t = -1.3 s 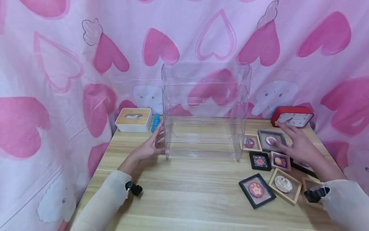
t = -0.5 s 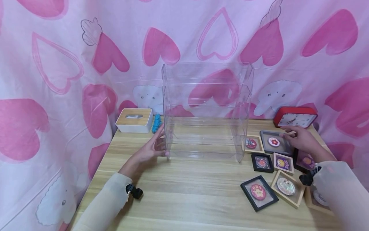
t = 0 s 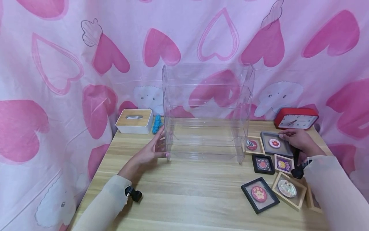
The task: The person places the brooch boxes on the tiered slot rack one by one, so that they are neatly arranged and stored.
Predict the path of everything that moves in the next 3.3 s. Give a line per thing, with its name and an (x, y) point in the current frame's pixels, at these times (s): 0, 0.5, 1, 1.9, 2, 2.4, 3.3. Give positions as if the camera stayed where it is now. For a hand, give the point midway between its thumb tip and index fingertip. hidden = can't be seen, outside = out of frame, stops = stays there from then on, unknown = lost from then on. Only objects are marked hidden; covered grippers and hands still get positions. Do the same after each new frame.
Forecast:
gray brooch box with red flower badge: (274, 144) (275, 144) (276, 144) (279, 134) (279, 131) (280, 116) (264, 67)
right hand: (284, 135) (284, 136) (286, 136) (292, 124) (292, 122) (297, 105) (291, 50)

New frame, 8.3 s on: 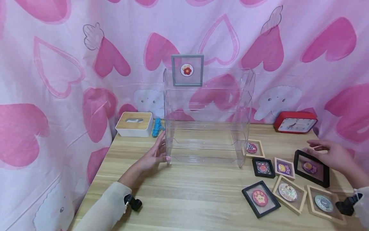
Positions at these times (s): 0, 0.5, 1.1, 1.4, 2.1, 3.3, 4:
black brooch box with purple and yellow badge: (310, 168) (310, 168) (311, 168) (310, 168) (313, 162) (299, 110) (266, 75)
right hand: (311, 147) (324, 157) (326, 161) (326, 160) (328, 153) (322, 94) (291, 54)

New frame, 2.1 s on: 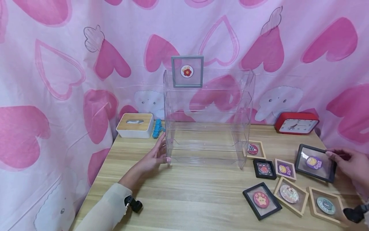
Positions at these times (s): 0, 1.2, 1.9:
black brooch box with purple and yellow badge: (315, 163) (299, 111) (266, 76)
right hand: (330, 154) (323, 95) (291, 54)

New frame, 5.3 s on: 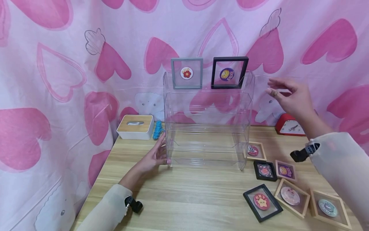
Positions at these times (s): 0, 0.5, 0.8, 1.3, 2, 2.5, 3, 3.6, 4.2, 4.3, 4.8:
wooden brooch box with red striped badge: (253, 151) (253, 151) (253, 151) (253, 151) (254, 151) (258, 148) (268, 138) (278, 126) (267, 116) (263, 113) (239, 104)
right hand: (270, 84) (268, 122) (266, 137) (261, 144) (260, 145) (266, 142) (278, 131) (293, 118) (283, 106) (279, 104) (253, 93)

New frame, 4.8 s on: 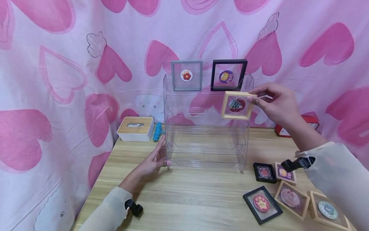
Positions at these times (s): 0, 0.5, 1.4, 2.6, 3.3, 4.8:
wooden brooch box with red striped badge: (238, 105) (215, 97) (191, 101) stops
right hand: (252, 95) (225, 88) (198, 93) (197, 93) (216, 96) (278, 146)

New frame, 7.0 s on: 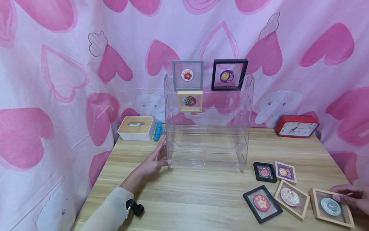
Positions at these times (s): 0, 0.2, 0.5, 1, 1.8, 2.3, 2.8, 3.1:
wooden brooch box with light blue badge: hidden (330, 200) (322, 187) (297, 156) (258, 117) (236, 96) (228, 95) (227, 99)

